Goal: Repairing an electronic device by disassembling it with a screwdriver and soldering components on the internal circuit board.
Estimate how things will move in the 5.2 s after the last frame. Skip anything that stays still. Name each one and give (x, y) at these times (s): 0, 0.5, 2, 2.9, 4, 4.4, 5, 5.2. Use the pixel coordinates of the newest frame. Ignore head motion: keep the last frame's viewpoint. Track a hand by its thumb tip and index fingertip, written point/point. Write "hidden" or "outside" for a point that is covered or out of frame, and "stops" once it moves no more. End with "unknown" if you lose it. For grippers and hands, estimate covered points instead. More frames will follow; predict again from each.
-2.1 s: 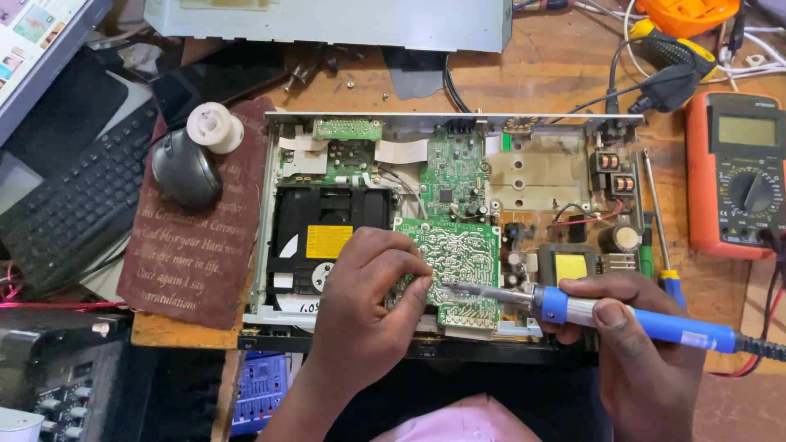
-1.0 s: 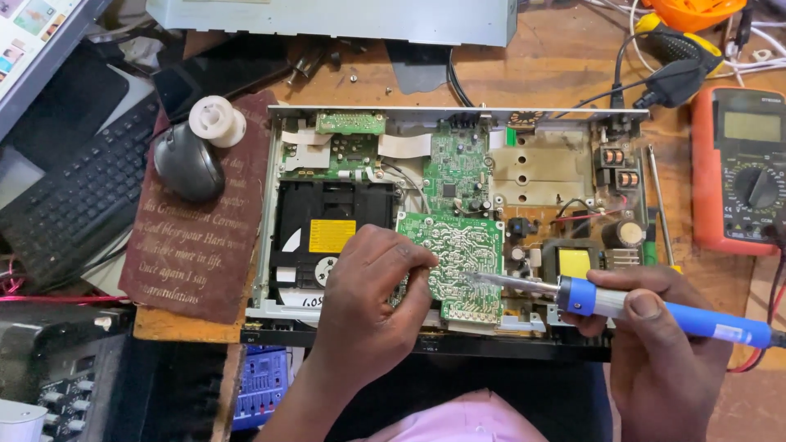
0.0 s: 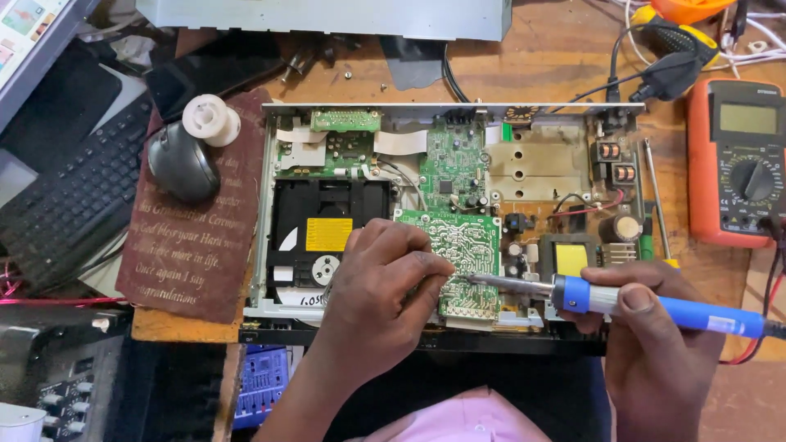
blue soldering iron: (621, 302) (620, 302) (613, 309) (612, 307) (615, 313) (623, 320) (599, 315) (603, 314)
bundle of solder wire: (411, 292) (411, 290) (410, 292) (410, 293) (379, 282) (368, 277) (392, 302) (389, 299)
left hand: (448, 274)/(448, 269) (449, 270)/(450, 266) (452, 279)/(454, 268) (455, 281)/(455, 274) (406, 266)/(419, 263) (402, 262)/(406, 267) (434, 290)/(433, 278) (423, 283)/(425, 283)
right hand: (629, 292)/(599, 276) (626, 291)/(597, 277) (621, 299)/(587, 284) (623, 295)/(590, 285) (623, 300)/(593, 288) (642, 311)/(601, 293) (609, 307)/(578, 290) (616, 305)/(583, 289)

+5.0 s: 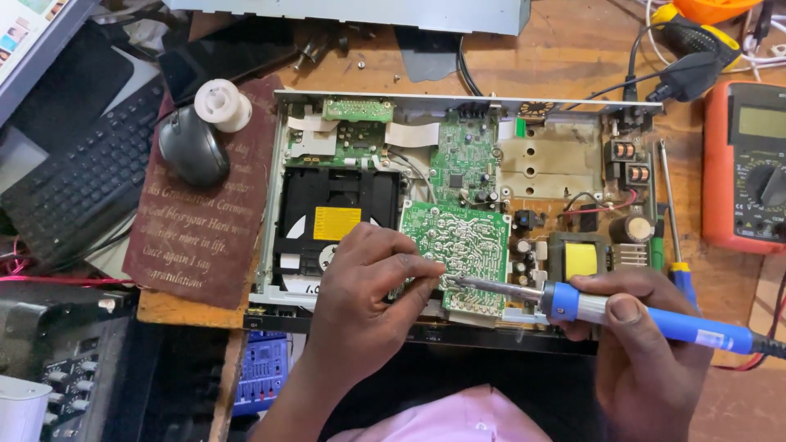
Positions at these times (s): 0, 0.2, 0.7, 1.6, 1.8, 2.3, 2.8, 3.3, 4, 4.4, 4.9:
blue soldering iron: (608, 309) (611, 308) (636, 259) (618, 277) (618, 280) (617, 280) (617, 280) (614, 281) (622, 279) (619, 278) (648, 264)
bundle of solder wire: (400, 289) (397, 285) (374, 266) (400, 262) hidden hidden hidden hidden (390, 253) (376, 249) (365, 254)
left hand: (442, 278)/(442, 266) (432, 271)/(434, 271) (395, 251)/(403, 255) (426, 247)/(427, 242) (451, 245)/(454, 240) (462, 233)/(461, 231) (464, 232)/(460, 231) (465, 234)/(460, 232) (414, 234)/(423, 234) (409, 234)/(416, 230) (404, 242)/(405, 223)
right hand: (618, 301)/(586, 285) (626, 299)/(592, 283) (648, 252)/(613, 241) (629, 266)/(601, 257) (629, 274)/(603, 260) (631, 275)/(604, 260) (632, 274)/(603, 260) (630, 272)/(602, 261) (637, 272)/(606, 257) (634, 270)/(606, 256) (665, 256)/(628, 241)

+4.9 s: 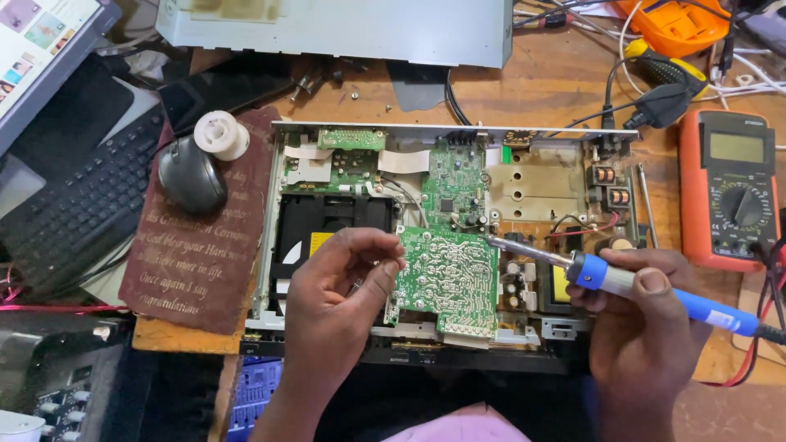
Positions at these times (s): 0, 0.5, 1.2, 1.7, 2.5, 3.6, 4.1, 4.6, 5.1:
blue soldering iron: (631, 284) (626, 273) (558, 246) (571, 260) (586, 275) (671, 380) (705, 370) (670, 336) (664, 337)
bundle of solder wire: (361, 277) (401, 286) (334, 280) (366, 307) (395, 288) (347, 263) (381, 258) (394, 257) (397, 258)
left hand: (399, 266)/(399, 247) (430, 261)/(455, 239) (366, 269)/(369, 267) (393, 310)/(395, 297) (456, 297)/(458, 279) (399, 313)/(396, 317) (468, 315)/(458, 319) (480, 305)/(480, 298) (484, 302)/(481, 295)
right hand: (646, 276)/(612, 261) (646, 276)/(614, 242) (507, 261)/(532, 241) (517, 276)/(551, 254) (524, 291)/(560, 265) (700, 413)/(658, 375) (717, 384)/(690, 354) (687, 344)/(653, 320) (677, 344)/(646, 321)

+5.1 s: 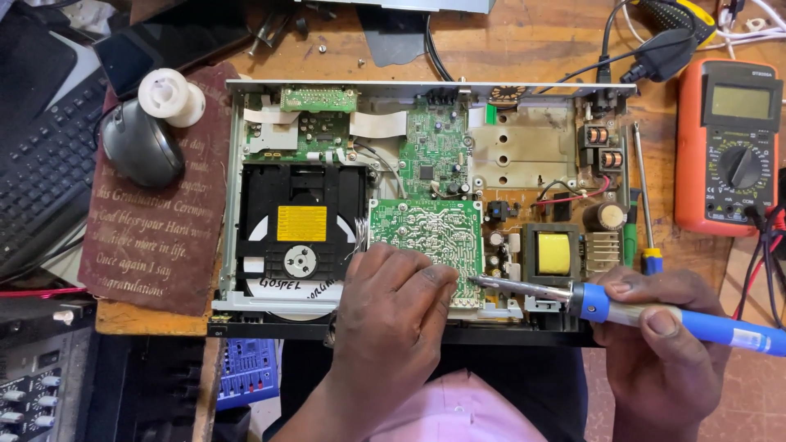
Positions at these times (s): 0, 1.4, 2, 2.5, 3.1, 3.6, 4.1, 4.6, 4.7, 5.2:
blue soldering iron: (641, 314) (644, 312) (647, 314) (646, 311) (660, 304) (660, 299) (655, 301) stops
left hand: (454, 281)/(451, 273) (461, 277)/(456, 274) (444, 283)/(459, 271) (439, 284)/(459, 266) (432, 283)/(455, 272) (436, 282)/(456, 268) (440, 282)/(455, 264) (446, 279)/(463, 258) stops
right hand: (654, 322)/(623, 297) (654, 324)/(625, 292) (651, 324)/(619, 293) (651, 324)/(621, 291) (668, 320)/(647, 289) (667, 308)/(641, 279) (662, 312)/(637, 283) (659, 308)/(634, 285) stops

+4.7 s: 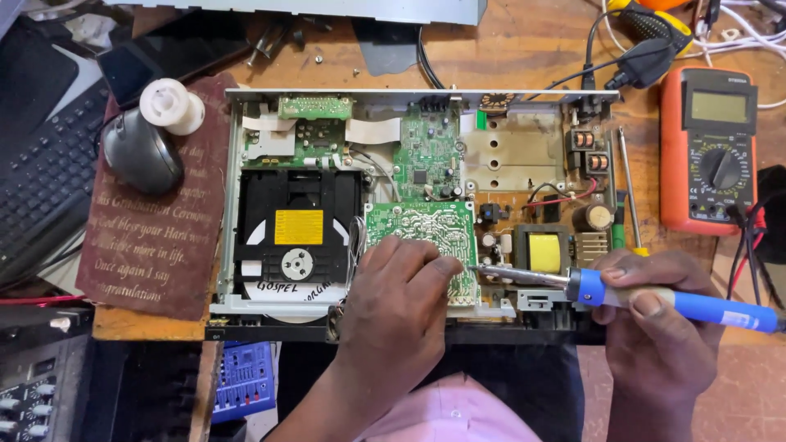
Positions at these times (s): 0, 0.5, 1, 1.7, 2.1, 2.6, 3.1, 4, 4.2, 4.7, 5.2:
left hand: (439, 284)/(455, 263) (441, 282)/(456, 263) (439, 282)/(458, 263) (428, 280)/(455, 258) (435, 276)/(453, 260) (432, 278)/(452, 264) (433, 278)/(454, 267) (433, 277)/(454, 265) (426, 280)/(448, 266) stops
right hand: (642, 306)/(618, 284) (643, 311)/(615, 286) (642, 306)/(614, 284) (655, 304)/(628, 279) (640, 306)/(615, 288) (641, 303)/(610, 282) (639, 303)/(610, 283) (639, 304)/(610, 280) (658, 300)/(628, 275) (647, 301)/(620, 277) (646, 299)/(614, 276)

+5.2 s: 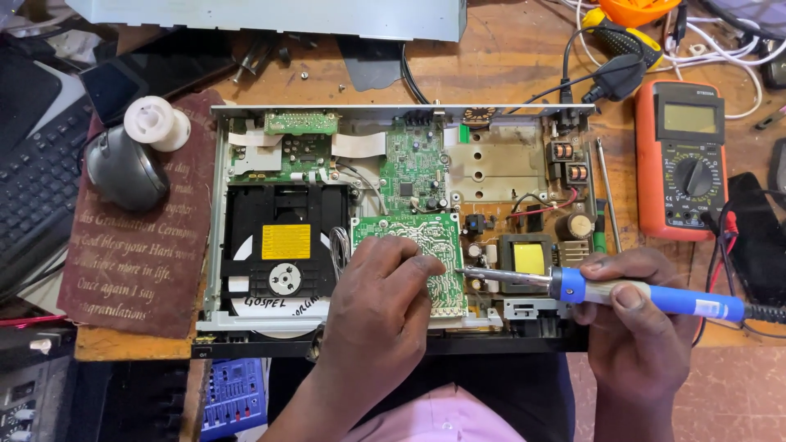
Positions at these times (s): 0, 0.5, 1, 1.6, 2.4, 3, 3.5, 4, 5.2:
left hand: (418, 284)/(438, 270) (418, 283)/(439, 267) (417, 283)/(438, 271) (423, 287)/(440, 284) (429, 288)/(443, 284) (432, 290)/(447, 287) (428, 289)/(441, 286) stops

